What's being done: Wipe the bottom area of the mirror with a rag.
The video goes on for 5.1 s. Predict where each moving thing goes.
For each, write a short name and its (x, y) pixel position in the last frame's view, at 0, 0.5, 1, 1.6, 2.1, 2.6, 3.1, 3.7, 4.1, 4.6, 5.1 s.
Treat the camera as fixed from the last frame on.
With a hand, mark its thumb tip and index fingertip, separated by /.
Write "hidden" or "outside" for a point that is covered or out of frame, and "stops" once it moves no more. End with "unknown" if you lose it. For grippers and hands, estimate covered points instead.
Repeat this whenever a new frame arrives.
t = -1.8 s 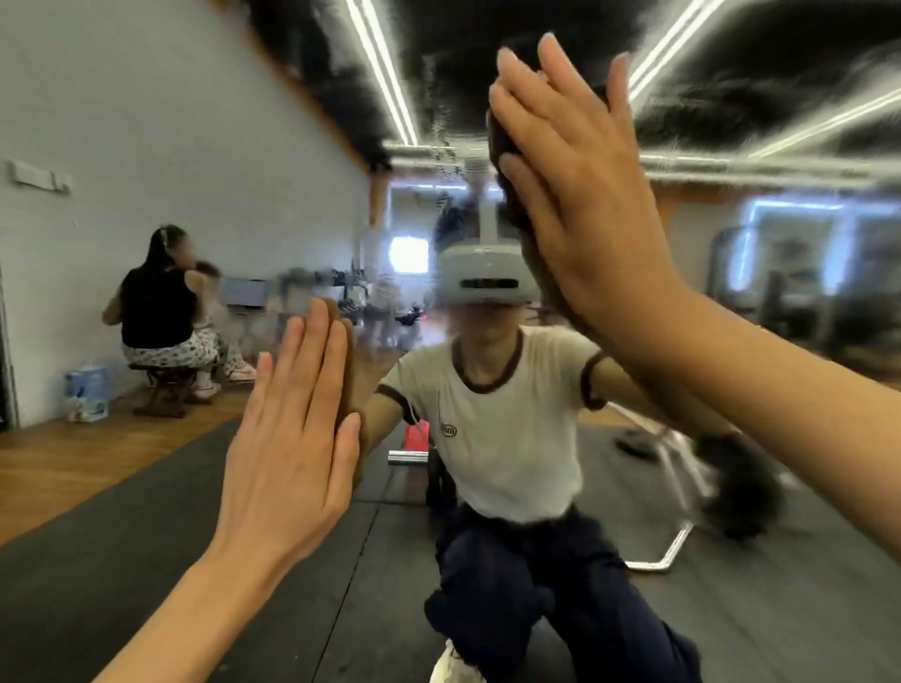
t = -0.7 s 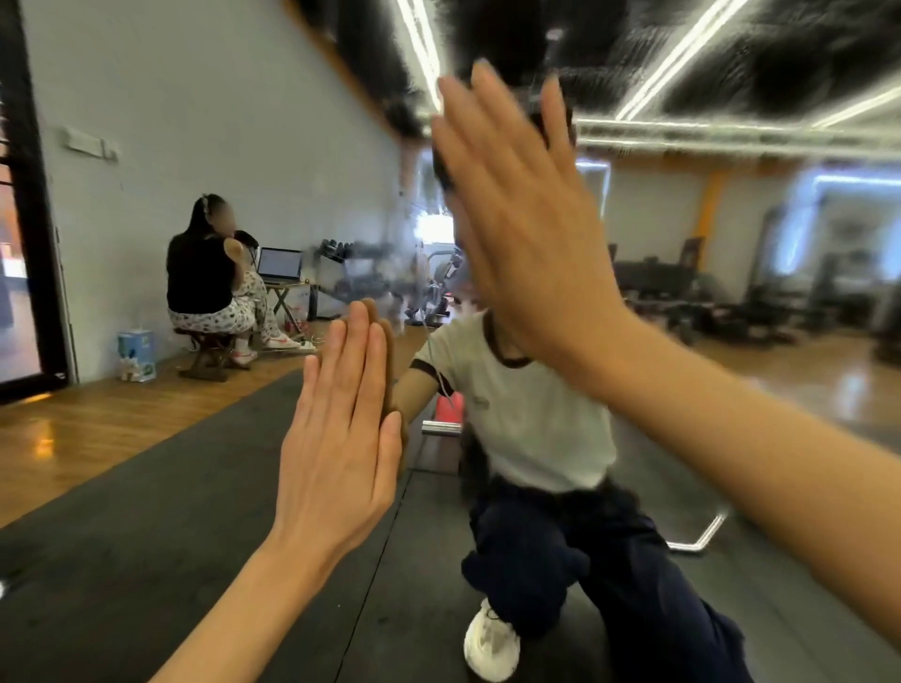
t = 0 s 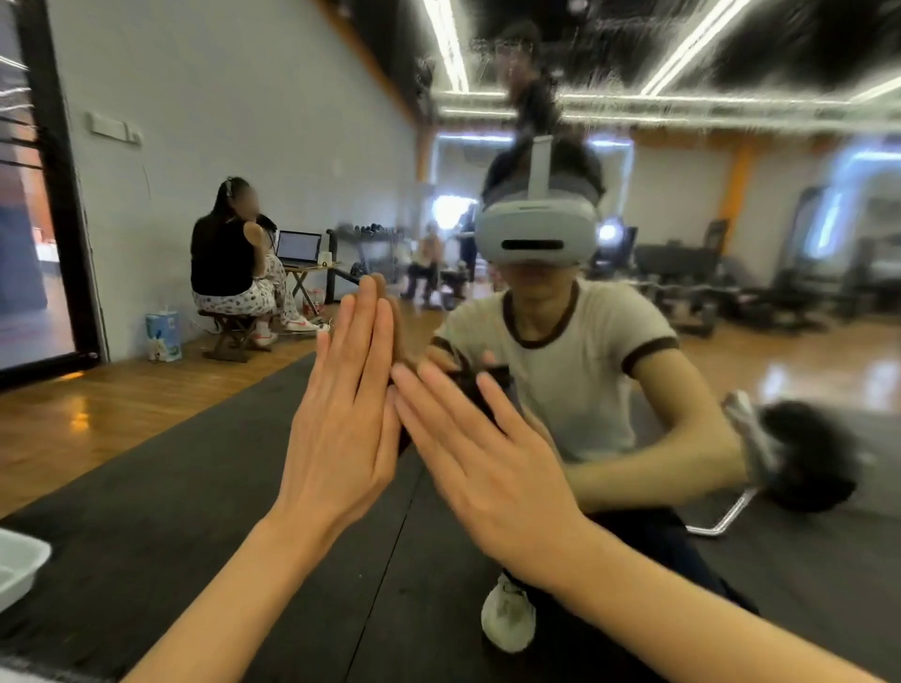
dark folded rag: (476, 401) (804, 395) (752, 462) (668, 505) (813, 540) outside outside outside outside outside outside
left hand: (392, 374)/(374, 292) (442, 387)/(426, 304) (443, 386)/(424, 306) (442, 386)/(423, 306) (447, 384)/(430, 304) (583, 420)/(575, 334) (599, 423)/(590, 331) (686, 422)/(685, 333) (686, 420)/(681, 333) (693, 420)/(684, 328) outside
right hand: (446, 431)/(410, 369) (797, 376)/(839, 307) (744, 463)/(770, 396) (624, 508)/(678, 443) (784, 536)/(836, 469) outside outside outside outside outside outside

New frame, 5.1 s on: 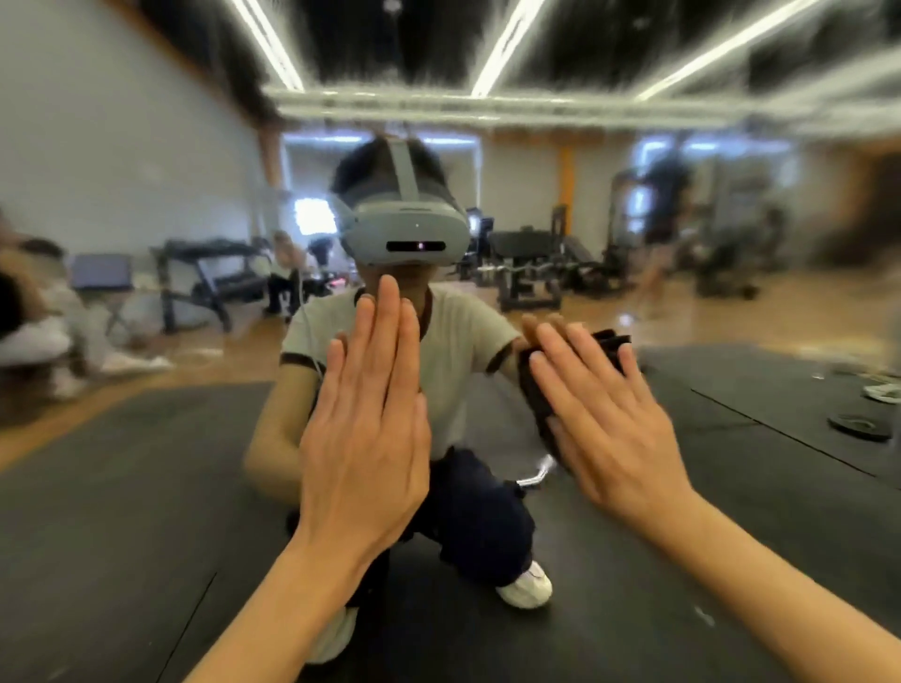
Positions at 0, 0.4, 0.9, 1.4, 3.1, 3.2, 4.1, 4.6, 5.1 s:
dark folded rag: (577, 377) (486, 323) (507, 271) (575, 294) hidden (797, 341) (739, 237) outside outside
left hand: (406, 383)/(390, 295) (411, 378)/(390, 294) (415, 379)/(389, 294) (473, 389)/(466, 297) unknown
right hand: (557, 400)/(543, 336) (466, 353)/(442, 282) (470, 304)/(463, 226) (549, 314)/(553, 246) unknown

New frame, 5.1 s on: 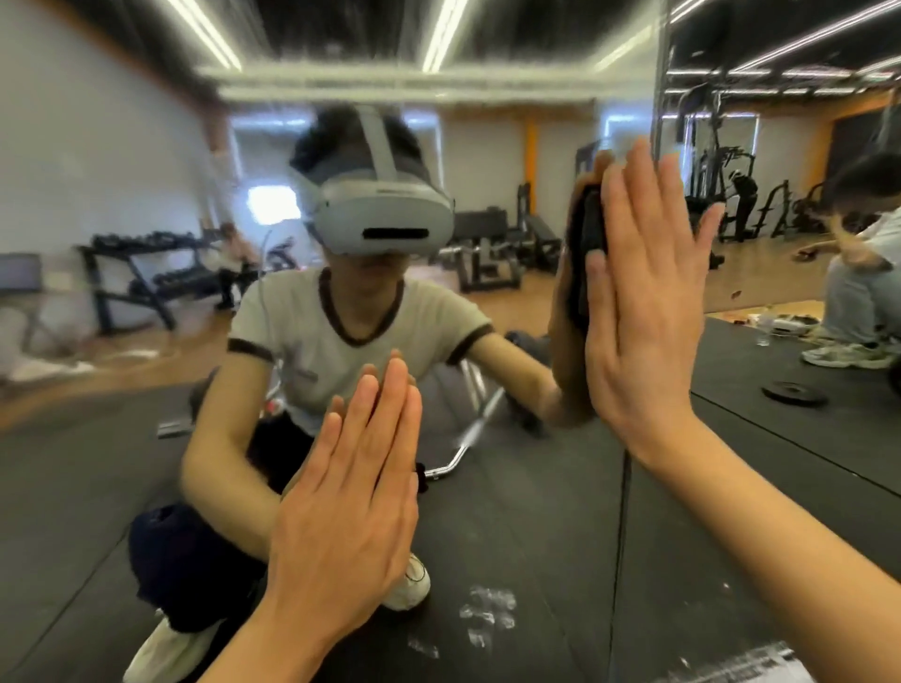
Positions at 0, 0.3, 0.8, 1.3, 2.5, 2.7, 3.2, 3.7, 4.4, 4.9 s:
dark folded rag: (612, 246) (608, 522) (574, 550) (514, 558) (560, 421) (474, 560) (323, 513) (247, 495) (373, 579) (338, 588)
left hand: (405, 460)/(402, 368) (404, 457)/(403, 368) (352, 558)/(367, 476) (355, 557)/(366, 481) (189, 620)/(172, 531) (184, 613)/(158, 527) (181, 613)/(158, 528) (171, 624)/(142, 537) (55, 635)/(10, 553) outside
right hand: (604, 245)/(625, 165) (578, 534)/(576, 484) (557, 569)/(522, 535) (503, 585)/(456, 548) (567, 420)/(594, 355) (442, 585)/(428, 529) (281, 553)/(239, 495) (187, 528)/(161, 462) (359, 582)/(372, 514) (326, 593)/(346, 521)

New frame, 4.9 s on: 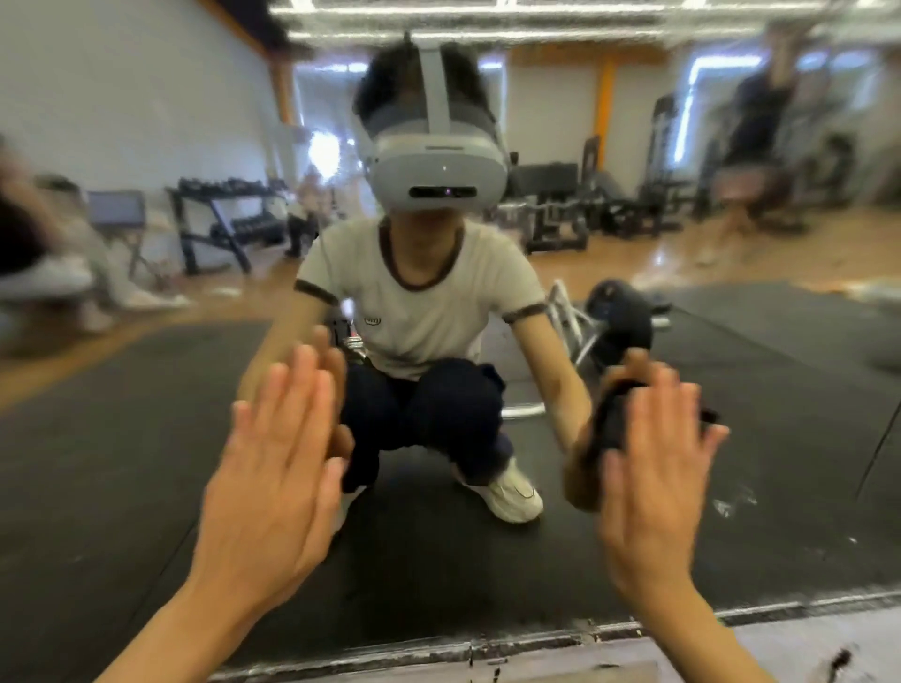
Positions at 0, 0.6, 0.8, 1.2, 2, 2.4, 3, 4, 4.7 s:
dark folded rag: (641, 430) (553, 318) (429, 463) (402, 401) (264, 305) (207, 445) (67, 325) (144, 600) (219, 619)
left hand: (338, 450)/(322, 359) (269, 438)/(229, 354) (266, 442)/(229, 357) (270, 440)/(225, 356) (121, 468)/(65, 391) (64, 486)/(7, 407) (10, 525)/outside (53, 575)/outside (81, 588)/(13, 545)
right hand: (619, 436)/(653, 370) (533, 325)/(564, 247) (415, 502)/(365, 451) (370, 446)/(330, 381) (243, 331)/(182, 257) (209, 481)/(138, 436) (52, 343)/outside (140, 643)/(79, 609) (230, 649)/(148, 634)

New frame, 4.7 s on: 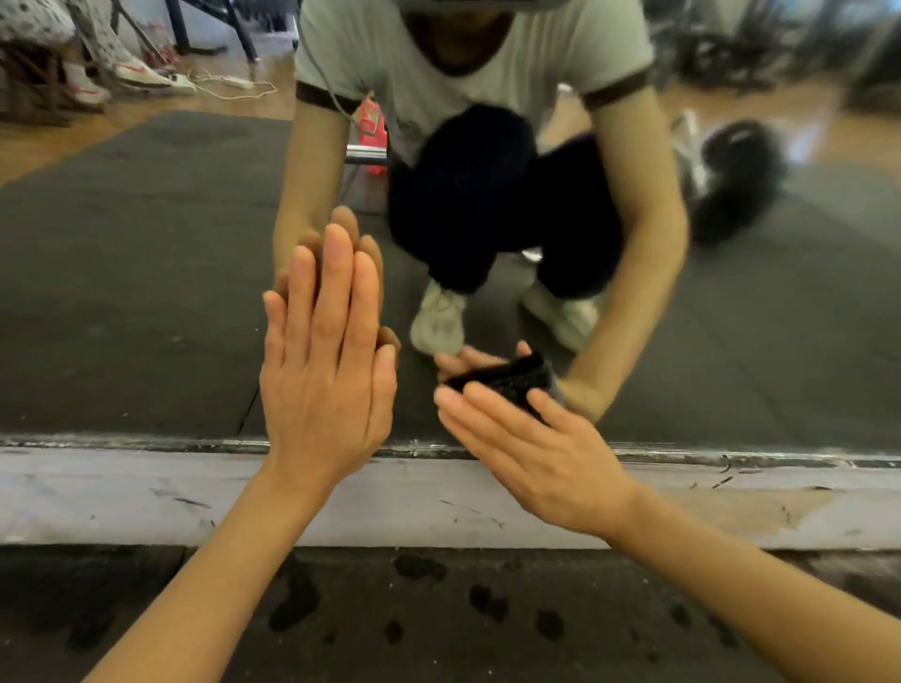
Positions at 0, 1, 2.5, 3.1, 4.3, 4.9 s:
dark folded rag: (507, 391) (633, 392) outside outside outside outside
left hand: (380, 332)/(346, 250) (502, 364)/(496, 294) (763, 347)/(858, 268) (836, 376)/outside outside outside
right hand: (502, 423)/(445, 394) (623, 424)/(586, 392) (850, 335)/outside (848, 378)/outside outside outside

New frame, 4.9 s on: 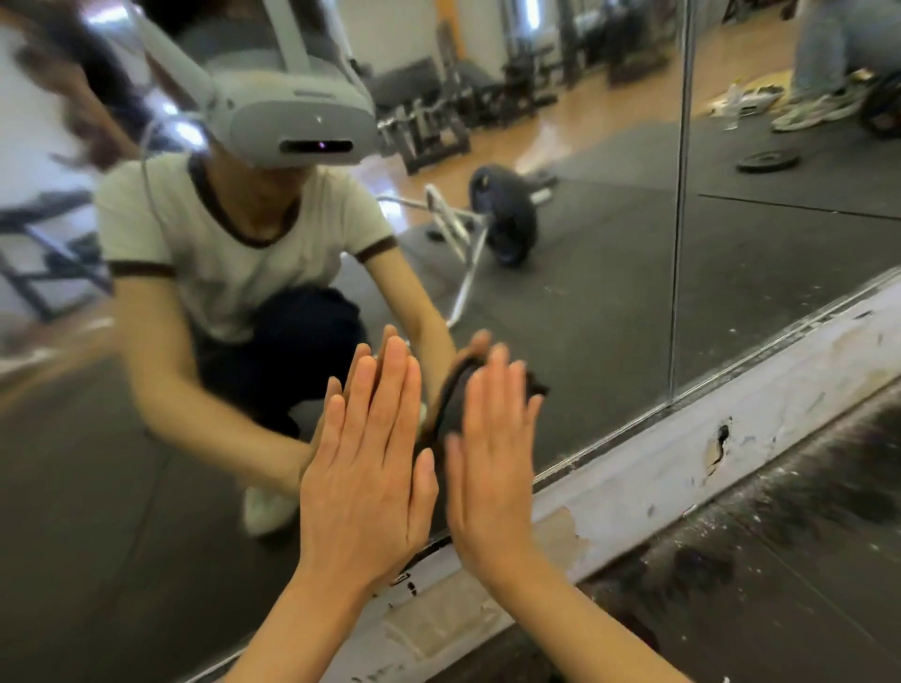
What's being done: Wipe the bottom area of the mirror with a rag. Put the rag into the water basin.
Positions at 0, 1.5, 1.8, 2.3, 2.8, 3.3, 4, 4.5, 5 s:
dark folded rag: (481, 401) (599, 307) (519, 381) (549, 387) (642, 328) (640, 340) (508, 557) outside hidden
left hand: (422, 434)/(403, 345) (454, 378)/(474, 298) (462, 373)/(475, 294) (468, 374)/(469, 294) (473, 381)/(471, 297) (478, 396)/(469, 308) (375, 610)/(396, 528) outside/(196, 632) unknown
right hand: (459, 419)/(496, 356) (597, 309)/(644, 257) (504, 403)/(532, 341) (546, 400)/(583, 341) (646, 333)/(698, 311) (638, 346)/(688, 307) (507, 544)/(490, 489) outside/(71, 651) unknown

